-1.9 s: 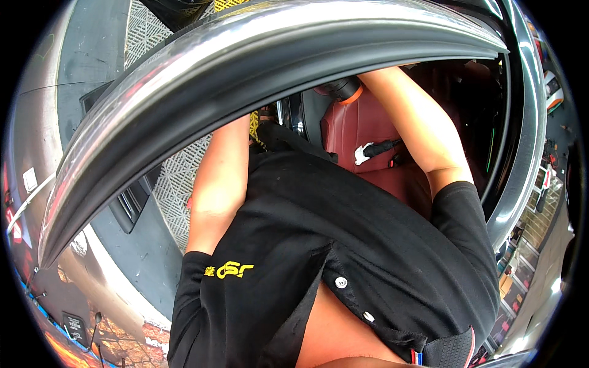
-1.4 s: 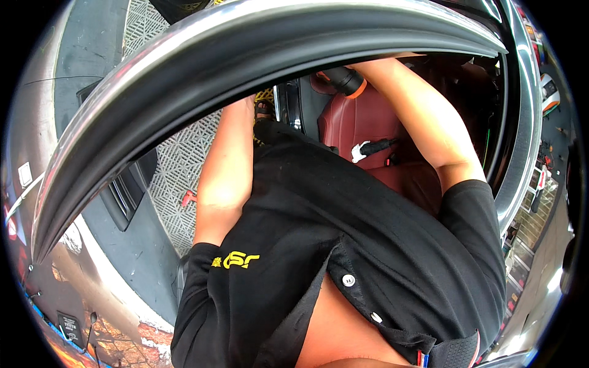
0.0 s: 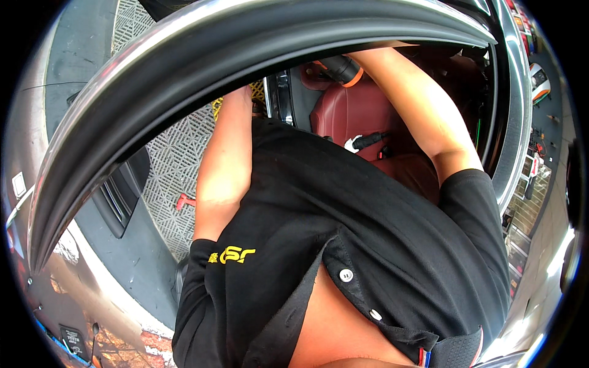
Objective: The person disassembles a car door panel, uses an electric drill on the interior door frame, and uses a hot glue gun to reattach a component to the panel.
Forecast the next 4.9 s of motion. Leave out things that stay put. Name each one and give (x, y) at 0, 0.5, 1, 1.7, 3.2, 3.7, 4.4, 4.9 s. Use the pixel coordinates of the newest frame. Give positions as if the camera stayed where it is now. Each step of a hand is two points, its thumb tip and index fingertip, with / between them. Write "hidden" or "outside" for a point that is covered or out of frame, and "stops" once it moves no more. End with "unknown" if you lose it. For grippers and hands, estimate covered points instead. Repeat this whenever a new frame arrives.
black and orange cordless drill: (338, 69) (330, 67) (332, 68) (329, 67) (326, 67) (326, 66) (353, 79) (301, 114)
left hand: (220, 52)/(228, 57) (221, 46)/(232, 52) (218, 49)/(228, 56) (218, 49)/(226, 55) (217, 49)/(225, 57) (217, 48)/(228, 56) (219, 48)/(232, 54) (233, 69)/(233, 75)
right hand: (281, 47)/(295, 54) (271, 42)/(289, 49) (274, 48)/(294, 56) (272, 47)/(289, 54) (271, 47)/(287, 55) (271, 47)/(287, 54) (301, 62)/(316, 68) (311, 132)/(316, 123)

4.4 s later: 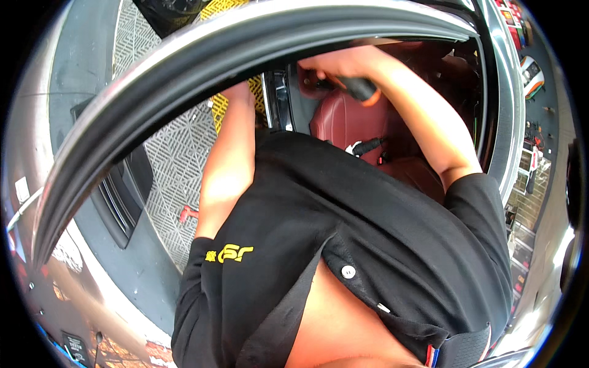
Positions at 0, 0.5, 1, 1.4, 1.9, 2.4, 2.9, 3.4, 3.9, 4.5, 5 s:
black and orange cordless drill: (350, 84) (302, 121) (264, 131) (256, 157) (223, 218) (195, 186) (190, 185) (190, 183) (190, 183) hidden hidden
left hand: (222, 58)/(234, 65) (235, 79)/(235, 85) (207, 178)/(217, 186) (227, 250)/(224, 252) (249, 255)/(247, 256) (216, 208)/(217, 209) (198, 209)/(200, 210) (201, 227)/(202, 226) (194, 246)/(192, 241) (239, 69)/(238, 74) (225, 60)/(229, 63)
right hand: (301, 69)/(315, 74) (313, 136)/(317, 128) (280, 148)/(259, 138) (264, 180)/(263, 174) (226, 224)/(206, 218) (197, 185)/(187, 188) (197, 181)/(190, 186) (197, 224)/(192, 221) (216, 171)/(214, 165) (265, 40)/(265, 34) (254, 48)/(257, 40)

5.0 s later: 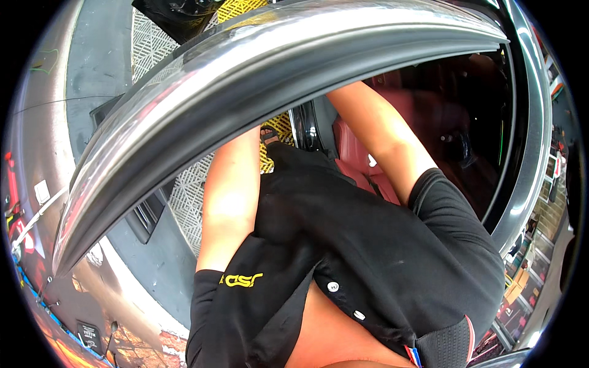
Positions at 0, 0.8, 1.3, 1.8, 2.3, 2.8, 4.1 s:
left hand: (240, 65)/(245, 68) (235, 58)/(248, 65) (235, 58)/(247, 65) (241, 56)/(250, 62) (241, 54)/(256, 64) (258, 87)/(259, 80) (242, 73)/(243, 59)
right hand: (268, 55)/(272, 45) (258, 57)/(272, 48) (253, 55)/(271, 46) (256, 53)/(264, 44) (252, 45)/(261, 39) (270, 111)/(270, 100) (266, 52)/(264, 50)

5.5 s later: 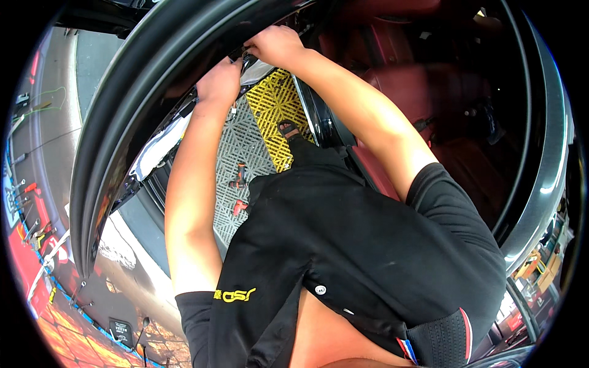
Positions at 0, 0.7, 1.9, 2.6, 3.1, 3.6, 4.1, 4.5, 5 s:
red hot glue gun: (239, 207) hidden (240, 204) (248, 215) (252, 222) (242, 186) (258, 146) (257, 141) (258, 109)
left hand: (237, 67)/(235, 61) (243, 198)/(239, 195) (249, 202)/(242, 208) (250, 220)/(247, 218) (256, 237)/(254, 230) (257, 200)/(251, 193) (266, 165)/(262, 158) (261, 164)/(256, 148) (268, 160)/(256, 124)
right hand: (253, 51)/(250, 47) (278, 116)/(272, 114) (257, 185)/(254, 185) (252, 226)/(248, 221) (310, 213)/(313, 204) (324, 183)/(329, 175) (269, 174)/(266, 161) (253, 165)/(260, 147) (264, 133)/(290, 112)

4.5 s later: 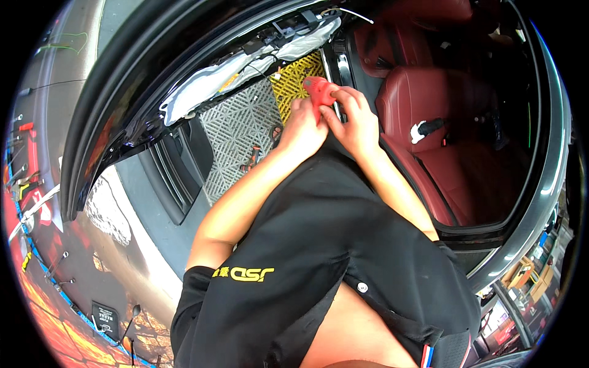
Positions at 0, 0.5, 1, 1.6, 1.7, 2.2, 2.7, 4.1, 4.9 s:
red hot glue gun: (319, 94) (333, 59) (253, 139) (220, 281) (209, 281) (212, 290) (194, 280) (336, 45) (331, 45)
left hand: (322, 116)/(319, 100) (339, 108)/(332, 70) (276, 161)/(245, 129) (243, 275)/(219, 271) (226, 275)/(211, 271) (221, 286)/(208, 285) (204, 277)/(195, 273) (339, 61)/(329, 48) (330, 63)/(323, 48)
right hand: (322, 111)/(334, 93) (340, 79)/(362, 68) (286, 148)/(270, 136) outside outside (41, 258)/(37, 254) (55, 304)/(51, 304) (379, 63)/(373, 64) (370, 73)/(367, 75)

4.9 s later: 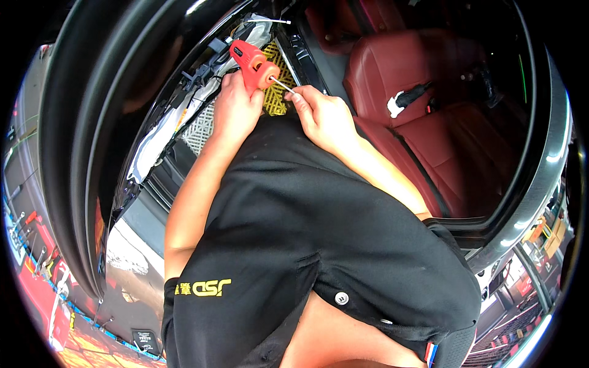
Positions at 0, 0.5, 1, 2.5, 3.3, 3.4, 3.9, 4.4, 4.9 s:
red hot glue gun: (253, 66) (258, 63) (260, 65) (261, 64) (258, 62) (257, 62) (260, 63) (263, 64) (269, 68)
right hand: (293, 98)/(294, 96) (298, 96)/(300, 95) (300, 94)/(301, 95) (290, 89)/(294, 91) stops

